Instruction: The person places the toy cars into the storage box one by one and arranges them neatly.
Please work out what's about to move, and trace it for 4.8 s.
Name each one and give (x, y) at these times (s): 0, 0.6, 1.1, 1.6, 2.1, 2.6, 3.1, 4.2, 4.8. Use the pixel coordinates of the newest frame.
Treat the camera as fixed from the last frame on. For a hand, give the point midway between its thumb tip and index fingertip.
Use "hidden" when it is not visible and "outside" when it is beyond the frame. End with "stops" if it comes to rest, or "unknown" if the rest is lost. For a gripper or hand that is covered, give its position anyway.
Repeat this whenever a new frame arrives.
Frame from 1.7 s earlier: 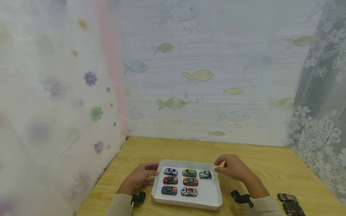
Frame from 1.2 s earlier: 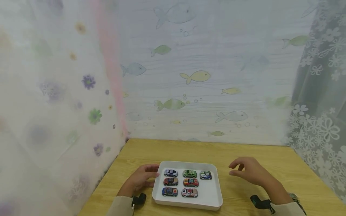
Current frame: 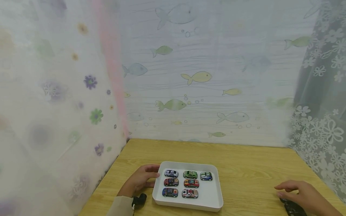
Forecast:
dark green patterned toy car: hidden (287, 198) (284, 198) (283, 197) (269, 187) (254, 178) (246, 168) (231, 166) (223, 167)
right hand: (274, 188) (278, 193) (279, 196) (278, 196) (265, 185) (251, 175) (243, 166) (229, 164) (221, 166)

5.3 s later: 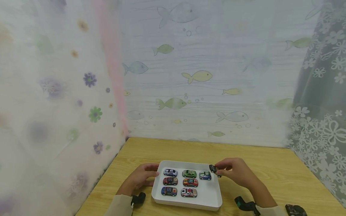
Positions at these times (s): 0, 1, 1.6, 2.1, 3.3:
dark green patterned toy car: (215, 170) (207, 178) (207, 182) stops
right hand: (214, 169) (205, 177) (205, 181) (204, 182) (222, 177)

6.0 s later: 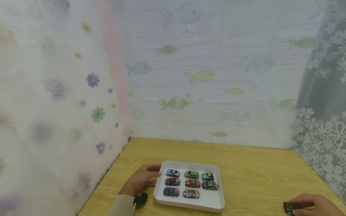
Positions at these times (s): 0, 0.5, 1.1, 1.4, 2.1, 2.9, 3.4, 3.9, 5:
black toy car: (294, 209) (286, 201) (273, 189) (265, 183) (247, 172) (227, 174) (220, 177) (212, 184) (211, 193)
right hand: (288, 206) (281, 198) (269, 185) (262, 180) (244, 169) (224, 172) (218, 176) (210, 183) (207, 193)

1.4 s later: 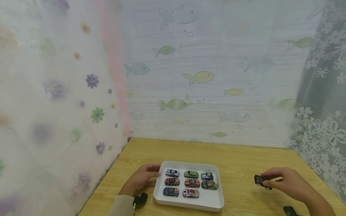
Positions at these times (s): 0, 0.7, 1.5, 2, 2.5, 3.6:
black toy car: (263, 182) (245, 172) (226, 173) (219, 177) (211, 184) (210, 192)
right hand: (261, 179) (243, 169) (224, 172) (217, 175) (209, 183) (206, 192)

